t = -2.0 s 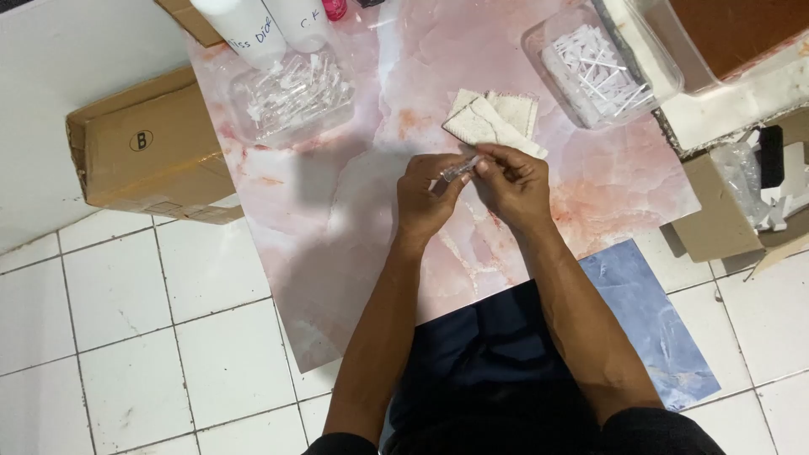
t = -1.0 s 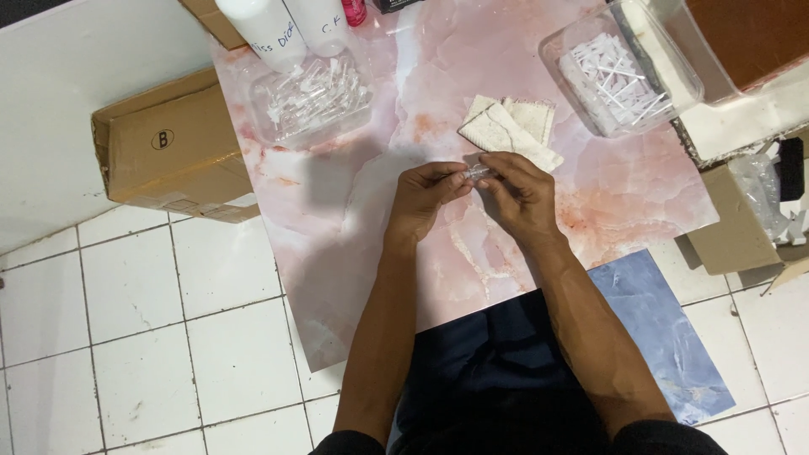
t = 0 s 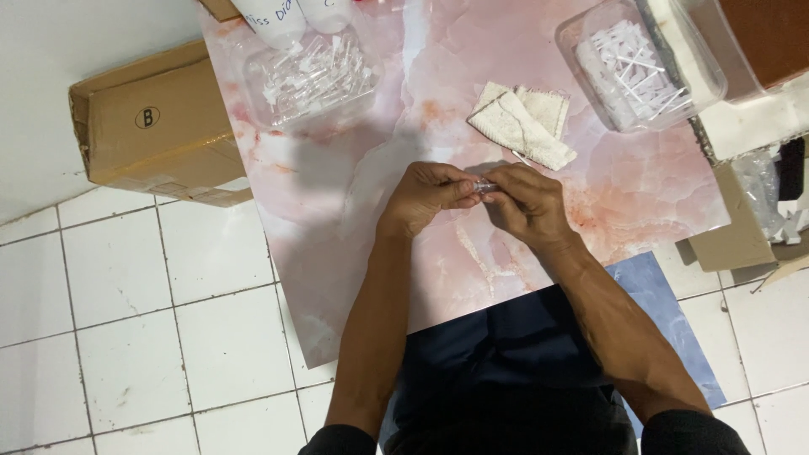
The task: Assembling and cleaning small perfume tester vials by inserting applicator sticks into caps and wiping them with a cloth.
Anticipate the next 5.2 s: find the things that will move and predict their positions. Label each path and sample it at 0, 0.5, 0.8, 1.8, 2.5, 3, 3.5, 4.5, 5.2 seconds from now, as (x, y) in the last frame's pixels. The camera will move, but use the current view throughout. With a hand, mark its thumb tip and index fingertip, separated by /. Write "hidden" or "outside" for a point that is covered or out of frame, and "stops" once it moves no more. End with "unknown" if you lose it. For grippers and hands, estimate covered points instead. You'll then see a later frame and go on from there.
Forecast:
small clear vial with white applicator: (484, 187) (484, 170) (481, 168) (478, 176) (458, 167) (346, 90) hidden hidden hidden
left hand: (474, 183)/(478, 178) (473, 170)/(472, 155) (474, 174)/(471, 159) (471, 163)/(465, 166) (464, 168)/(461, 152) (331, 106)/(313, 78) (344, 112)/(313, 79) outside outside
right hand: (479, 192)/(479, 177) (484, 178)/(492, 152) (480, 177)/(486, 156) (486, 170)/(478, 183) (459, 175)/(468, 181) (342, 92)/(343, 75) (353, 105)/(328, 66) outside outside

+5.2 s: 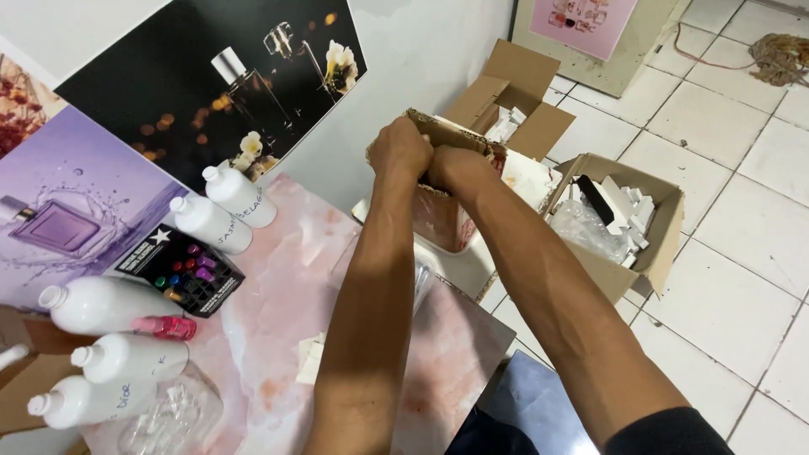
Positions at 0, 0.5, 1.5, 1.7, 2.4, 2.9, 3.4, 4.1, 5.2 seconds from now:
small clear glass vial: hidden hidden hidden hidden hidden (353, 271) (297, 397) (263, 442) (284, 430)
cream wiping cloth: (311, 359) (311, 359) (311, 359) (311, 359) (311, 359) (311, 359) (311, 359) (310, 362) (296, 394)
left hand: (419, 130)/(414, 141) (425, 151)/(418, 167) (416, 139)/(409, 144) (411, 133)/(414, 143) (400, 122)/(410, 113) (352, 279)/(348, 257) (305, 401)/(293, 392) (266, 436)/(263, 421) (270, 434)/(292, 411)
right hand: (440, 169)/(438, 165) (435, 187)/(442, 184) (428, 183)/(432, 180) (428, 183)/(433, 176) (414, 153)/(403, 134) (361, 283)/(352, 261) (305, 400)/(290, 391) (325, 388)/(314, 368) (286, 402)/(281, 369)

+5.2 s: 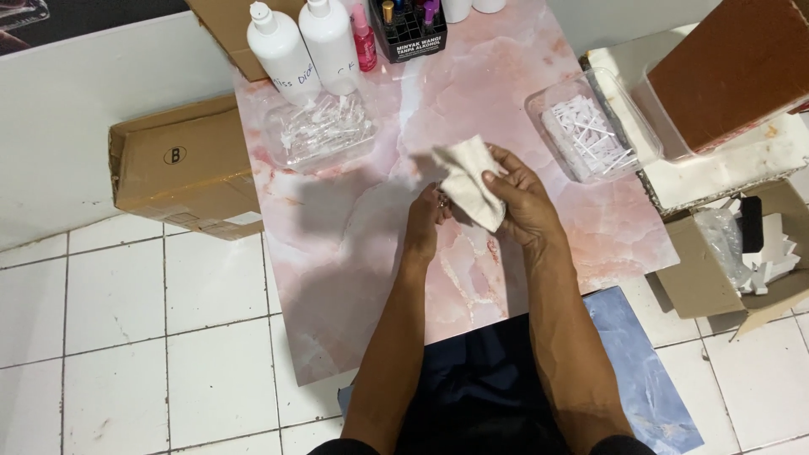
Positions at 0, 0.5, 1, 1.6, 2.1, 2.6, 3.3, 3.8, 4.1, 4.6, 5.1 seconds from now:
cream wiping cloth: (471, 181) (474, 187) (463, 182) (468, 198) (471, 197) (498, 171) (483, 196) (458, 209) (463, 230) stops
left hand: (433, 196)/(454, 193) (436, 186)/(444, 208) (449, 193)/(462, 197) (462, 205)/(465, 188) (457, 206)/(453, 193) (457, 200)/(450, 181) (451, 188)/(441, 167) (453, 189)/(452, 184) (462, 208)/(463, 200) (443, 200)/(446, 201) (461, 204)/(461, 198)
right hand: (481, 176)/(480, 149) (492, 174)/(502, 163) (469, 192)/(466, 186) (475, 198)/(469, 197) (469, 198)/(473, 213) (504, 174)/(504, 168) (497, 185)/(494, 184) (466, 204)/(465, 196) (476, 204)/(468, 210) (459, 217)/(461, 208) (457, 215)/(459, 206)

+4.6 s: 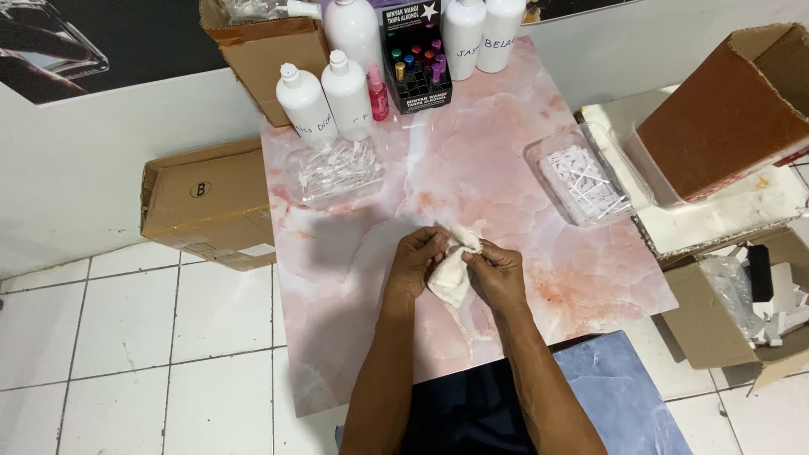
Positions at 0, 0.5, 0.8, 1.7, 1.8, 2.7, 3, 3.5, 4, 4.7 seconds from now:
cream wiping cloth: (454, 265) (457, 269) (459, 263) (455, 254) (456, 256) (460, 256) (466, 258) (459, 253) (462, 252) (508, 250)
left hand: (443, 236)/(446, 237) (460, 240)/(460, 235) (459, 240)/(458, 226) (449, 245)/(457, 232) (456, 253)/(459, 233) (452, 250)/(456, 249) (463, 258)/(460, 244) (459, 253)/(454, 248) (461, 249)/(457, 238) (449, 242)/(442, 223)
right hand: (457, 252)/(460, 244) (456, 250)/(458, 242) (461, 246)/(455, 238) (466, 243)/(466, 239) (462, 246)/(463, 241) (473, 246)/(465, 245) (474, 244)/(491, 236) (460, 249)/(463, 243) (463, 245)/(468, 252) (522, 239)/(513, 223)

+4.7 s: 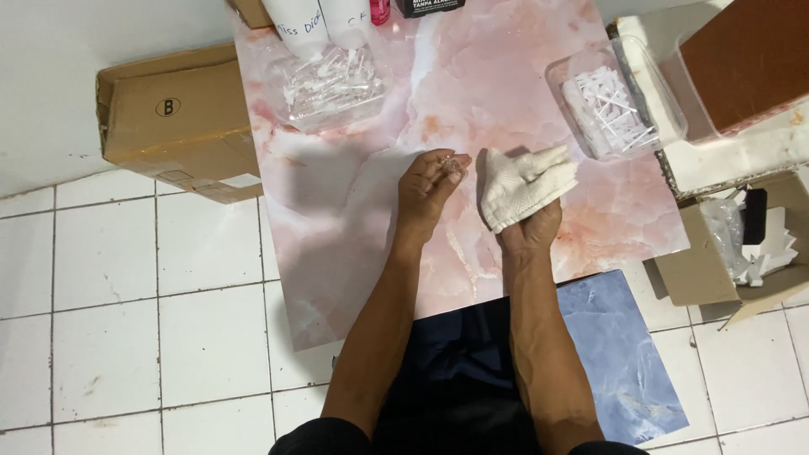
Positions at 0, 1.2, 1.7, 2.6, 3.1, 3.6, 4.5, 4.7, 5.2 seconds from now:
small clear glass vial: (449, 166) hidden hidden (476, 172) (475, 176) (467, 180) hidden hidden hidden
cream wiping cloth: (522, 185) (479, 190) (477, 187) (481, 184) stops
left hand: (459, 173)/(452, 152) (460, 168)/(463, 163) (462, 172)/(467, 162) (473, 180)/(474, 162) (472, 180)/(478, 164) (473, 189)/(474, 162) (464, 180)/(479, 166) (471, 194)/(479, 172) (470, 192)/(474, 172)
right hand: (540, 172)/(531, 154) (469, 188)/(477, 180) (473, 181)/(481, 179) (467, 183)/(479, 185) (484, 180)/(483, 184) (480, 179)/(481, 179) (479, 178)/(480, 178) (487, 176)/(484, 177) (487, 177)/(482, 178)

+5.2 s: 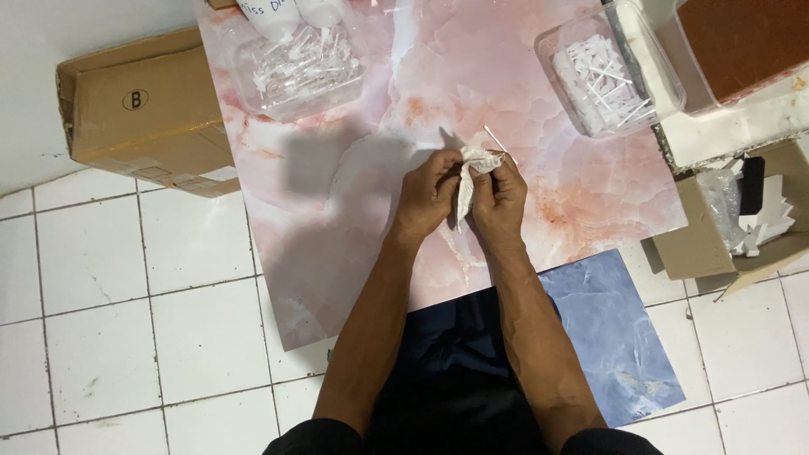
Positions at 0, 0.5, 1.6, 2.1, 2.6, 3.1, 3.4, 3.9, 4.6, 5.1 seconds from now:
cream wiping cloth: (471, 169) (472, 168) (455, 178) (458, 182) (464, 182) (466, 177) (511, 151) (546, 122) stops
white applicator stick: (499, 143) (499, 143) (499, 143) (499, 143) (499, 143) (499, 143) (499, 142) (497, 141) (480, 160) (467, 163)
left hand: (458, 178)/(461, 157) (454, 179)/(462, 146) (446, 160)/(440, 151) (447, 161)/(442, 143) (453, 174)/(458, 156) (453, 163)/(441, 131) (446, 152)/(441, 132) (445, 149)/(441, 129) (454, 160)/(452, 140) (453, 162)/(453, 139)
right hand: (474, 163)/(470, 164) (475, 162)/(471, 161) (456, 173)/(463, 168) (454, 175)/(455, 171) (463, 168)/(466, 161) (468, 163)/(467, 160) (533, 139)/(530, 129) (503, 146)/(499, 141) (485, 156)/(486, 164) (473, 166)/(470, 168)

